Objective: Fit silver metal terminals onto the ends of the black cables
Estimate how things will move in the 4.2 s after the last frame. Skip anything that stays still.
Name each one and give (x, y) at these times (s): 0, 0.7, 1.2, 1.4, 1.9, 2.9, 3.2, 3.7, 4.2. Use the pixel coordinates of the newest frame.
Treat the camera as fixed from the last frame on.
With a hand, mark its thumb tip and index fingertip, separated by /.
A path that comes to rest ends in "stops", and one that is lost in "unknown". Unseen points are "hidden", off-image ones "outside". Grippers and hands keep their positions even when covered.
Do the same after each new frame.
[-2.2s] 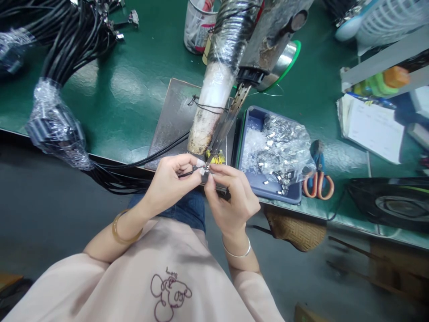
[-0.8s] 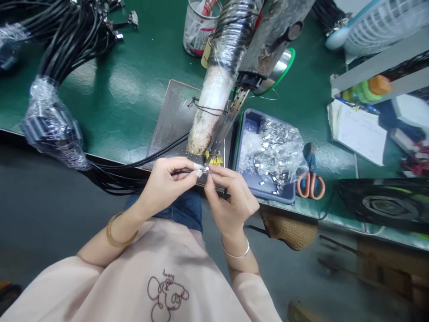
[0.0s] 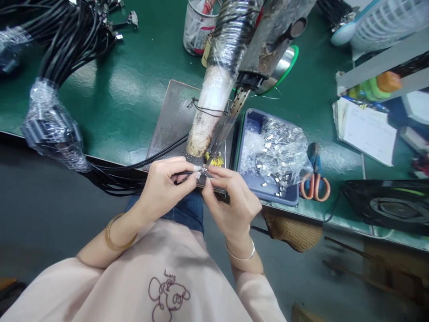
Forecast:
black cable: (185, 174) (188, 181) (185, 182) (185, 182) (186, 177) (185, 175) (185, 175) (187, 179) (182, 187)
thin silver solder wire: (225, 152) (222, 159) (222, 160) (222, 160) (224, 153) (226, 152) (225, 152) (222, 157) (221, 160)
left hand: (195, 173)/(201, 179) (198, 181)/(204, 187) (200, 181)/(201, 186) (200, 181)/(202, 185) (199, 174)/(203, 180) (198, 173)/(204, 178) (198, 173)/(207, 176) (200, 179)/(202, 185) (200, 187)/(203, 194)

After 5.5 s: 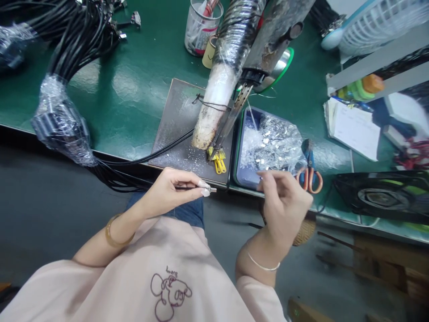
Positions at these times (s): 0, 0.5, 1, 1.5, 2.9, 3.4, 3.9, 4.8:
black cable: (190, 188) (190, 179) (193, 177) (197, 183) (191, 182) (189, 173) (190, 166) (191, 171)
thin silver solder wire: (254, 123) (253, 118) (234, 144) (226, 151) (225, 155) (225, 153) (227, 147) (229, 149)
left hand: (208, 191)/(209, 193) (206, 179)/(208, 182) (202, 176)/(198, 184) (205, 180)/(206, 187) (204, 181)/(209, 186) (205, 172)/(207, 173) (204, 164)/(207, 169) (207, 171)/(207, 174)
right hand: (261, 174)/(254, 179) (243, 168)/(248, 174) (237, 176)/(238, 177) (218, 177)/(217, 186) (209, 181)/(208, 185) (224, 176)/(227, 175) (214, 171)/(215, 175) (214, 176)/(217, 182)

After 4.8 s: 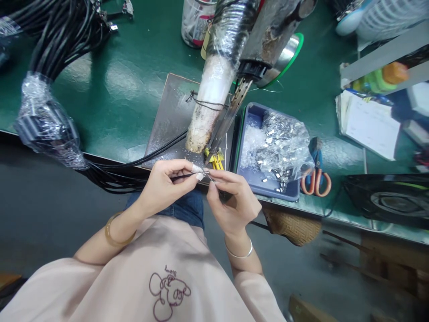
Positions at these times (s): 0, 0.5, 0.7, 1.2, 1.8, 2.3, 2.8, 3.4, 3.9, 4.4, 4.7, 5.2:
black cable: (185, 175) (181, 176) (182, 180) (177, 142) (196, 198) (184, 178) (185, 179) (186, 179) (187, 183) (191, 189) (188, 190) (182, 180)
thin silver solder wire: (226, 152) (224, 154) (224, 155) (261, 115) (259, 119) (253, 110) (240, 151) (226, 165) (232, 148) (224, 147) (229, 148) (231, 153)
left hand: (201, 176)/(202, 179) (199, 173)/(197, 183) (200, 180)/(199, 189) (173, 145)/(181, 140) (206, 205)/(208, 212) (213, 189)/(201, 182) (212, 182)/(197, 186) (214, 183)/(201, 182) (206, 187)/(202, 188) (201, 183)/(203, 190) (206, 186)/(201, 197) (206, 186)/(199, 186)
right hand: (209, 181)/(212, 189) (206, 183)/(208, 189) (210, 185)/(210, 191) (271, 179)/(275, 189) (261, 177)/(271, 185) (265, 181)/(271, 185) (242, 188)/(251, 199) (212, 191)/(208, 196) (208, 182)/(207, 185) (215, 185)/(209, 190) (209, 184)/(209, 189) (223, 189)/(222, 193)

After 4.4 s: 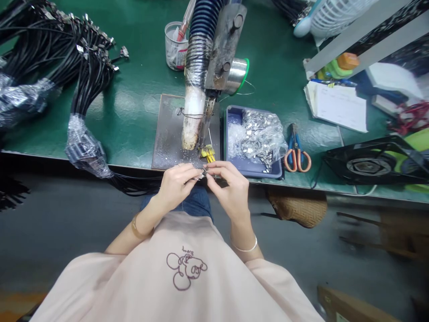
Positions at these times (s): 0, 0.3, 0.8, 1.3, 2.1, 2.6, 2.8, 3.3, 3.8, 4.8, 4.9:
black cable: (192, 179) (190, 179) (185, 171) (184, 170) (186, 177) (185, 170) (185, 168) (185, 165) stops
left hand: (199, 173)/(202, 178) (203, 173)/(201, 183) (202, 172)/(198, 174) (202, 170)/(197, 172) (204, 183)/(200, 188) (202, 171)/(198, 173) (200, 168)/(197, 171) (200, 165)/(198, 168) (200, 161)/(198, 164) (195, 164)/(197, 166) (196, 164)/(197, 166)
right hand: (209, 172)/(205, 176) (205, 172)/(205, 176) (214, 173)/(212, 174) (209, 170)/(206, 175) (200, 178)/(200, 181) (213, 168)/(211, 169) (208, 169)/(204, 172) (204, 169)/(200, 172) (204, 164)/(201, 168) stops

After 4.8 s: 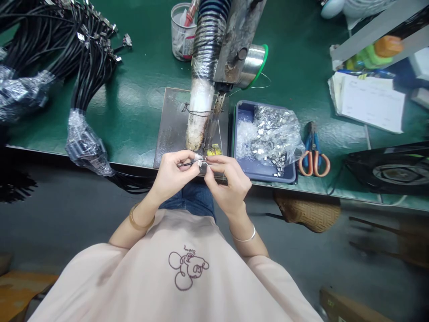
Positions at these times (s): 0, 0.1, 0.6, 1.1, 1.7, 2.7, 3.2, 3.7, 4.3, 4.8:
black cable: (188, 164) (188, 164) (188, 165) (188, 173) (185, 174) (188, 168) (188, 168) (188, 173) (190, 186) (190, 176)
thin silver solder wire: (221, 139) (221, 139) (219, 139) (218, 139) (217, 142) (219, 141) (221, 140) (216, 143) (234, 115) (219, 147)
left hand: (199, 165)/(201, 167) (199, 166)/(200, 168) (198, 166)/(200, 168) (202, 173)/(202, 175) (198, 174)/(199, 176) (197, 164)/(201, 169) (199, 164)/(203, 166) (201, 169)/(204, 171) (207, 192)/(206, 196) (199, 173)/(196, 180)
right hand: (207, 167)/(205, 172) (207, 167)/(206, 173) (207, 166)/(204, 171) (209, 165)/(211, 169) (205, 166)/(210, 171) (206, 166)/(203, 170) (207, 164)/(203, 168) (215, 171)/(212, 174) (237, 160)/(240, 164) (213, 170)/(210, 172)

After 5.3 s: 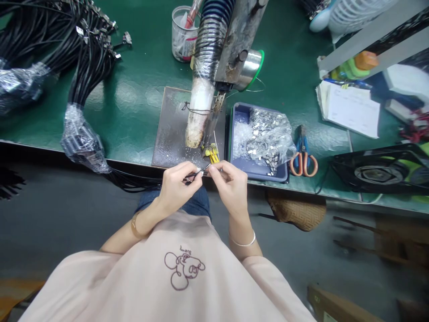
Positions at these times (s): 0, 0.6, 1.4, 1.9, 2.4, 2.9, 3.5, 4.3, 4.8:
black cable: (193, 176) (185, 170) (187, 162) (186, 165) (178, 177) (177, 160) (184, 170) (187, 175) (186, 175)
thin silver solder wire: (216, 145) (216, 149) (216, 141) (217, 141) (248, 116) (240, 110) (218, 154) (212, 149) (213, 150)
left hand: (199, 172)/(197, 180) (201, 168)/(199, 169) (198, 160)/(200, 164) (198, 164)/(199, 167) (180, 174)/(186, 184) (194, 164)/(186, 160) (203, 169)/(197, 174) (202, 174)/(203, 178) (207, 174)/(198, 182)
right hand: (210, 166)/(207, 175) (226, 166)/(228, 163) (208, 164)/(205, 170) (207, 168)/(206, 174) (281, 159)/(281, 166) (258, 159)/(261, 163) (217, 172)/(217, 175) (206, 172)/(203, 175) (206, 172)/(202, 175)

